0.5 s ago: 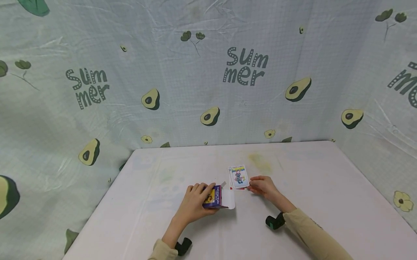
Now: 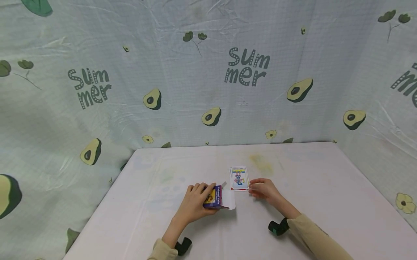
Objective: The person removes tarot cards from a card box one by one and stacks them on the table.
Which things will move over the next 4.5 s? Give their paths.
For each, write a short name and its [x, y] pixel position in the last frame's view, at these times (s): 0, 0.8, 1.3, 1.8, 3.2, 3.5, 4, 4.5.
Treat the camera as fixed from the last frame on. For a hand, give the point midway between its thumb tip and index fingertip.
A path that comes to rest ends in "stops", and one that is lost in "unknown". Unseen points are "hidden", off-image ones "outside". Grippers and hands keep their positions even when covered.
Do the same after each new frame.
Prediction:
right hand: [247, 184] [244, 186] [241, 186] [234, 190] [226, 197] stops

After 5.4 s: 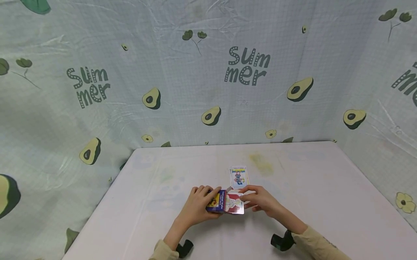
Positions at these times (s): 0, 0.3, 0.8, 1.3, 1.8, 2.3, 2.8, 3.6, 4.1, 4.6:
tarot card with red-winged angel: [233, 203] [235, 202] [238, 203] [240, 203] [244, 200] [247, 193] [248, 186] [247, 173] [243, 173] [240, 174]
right hand: [236, 194] [239, 194] [245, 194] [249, 193] [255, 191] [260, 187] [260, 184] [257, 179] [251, 178] [247, 179]

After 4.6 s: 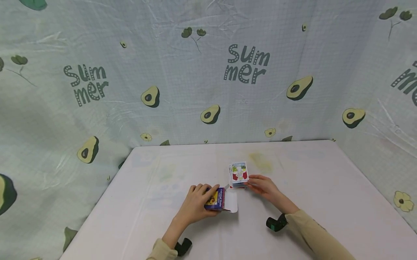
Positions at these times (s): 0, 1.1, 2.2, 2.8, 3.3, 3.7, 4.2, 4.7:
right hand: [246, 178] [246, 183] [248, 182] [240, 188] [232, 195] [228, 197] stops

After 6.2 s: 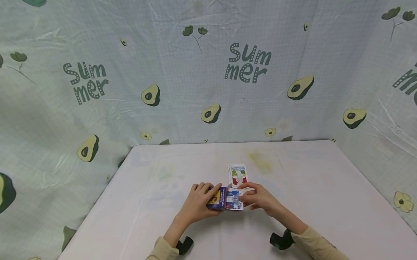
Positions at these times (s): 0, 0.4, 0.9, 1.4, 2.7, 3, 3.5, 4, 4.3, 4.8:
blue illustrated tarot card: [233, 200] [237, 199] [241, 200] [246, 201] [250, 185] [248, 180] [246, 173] [243, 170] [240, 172] [240, 174]
right hand: [235, 193] [242, 192] [249, 192] [255, 192] [262, 184] [260, 182] [253, 180] [250, 178] [247, 179] [246, 179]

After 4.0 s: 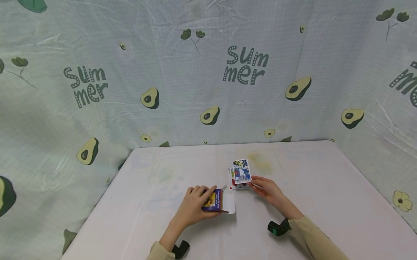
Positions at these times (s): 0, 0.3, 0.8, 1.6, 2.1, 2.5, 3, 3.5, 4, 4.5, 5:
blue illustrated tarot card: [242, 171] [240, 173] [239, 175] [238, 177] [233, 178] stops
right hand: [249, 179] [246, 180] [245, 180] [246, 183] [247, 183] [246, 184] [243, 187] [238, 191] [234, 193] [230, 195] [228, 195]

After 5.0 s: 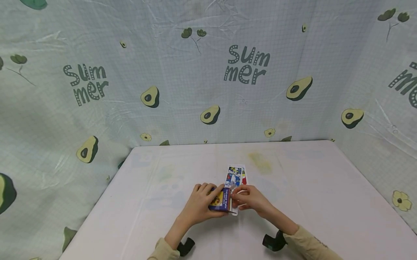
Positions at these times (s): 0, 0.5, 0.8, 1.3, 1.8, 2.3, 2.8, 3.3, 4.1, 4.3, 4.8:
purple tarot card box: [220, 199] [221, 200] [220, 200] [218, 200] [218, 199] [216, 199] [215, 200] [214, 200] [212, 199] stops
yellow illustrated tarot card: hidden hidden hidden [233, 202] [235, 202] [237, 201] [239, 201] [242, 201] [247, 196] [248, 194] [249, 187]
left hand: [223, 199] [224, 200] [224, 201] [223, 200] [223, 200] [221, 199] [220, 199] [218, 199] [216, 200] stops
right hand: [229, 195] [228, 196] [228, 197] [231, 195] [235, 194] [240, 192] [246, 192] [251, 192] [258, 189] [260, 188] [262, 185]

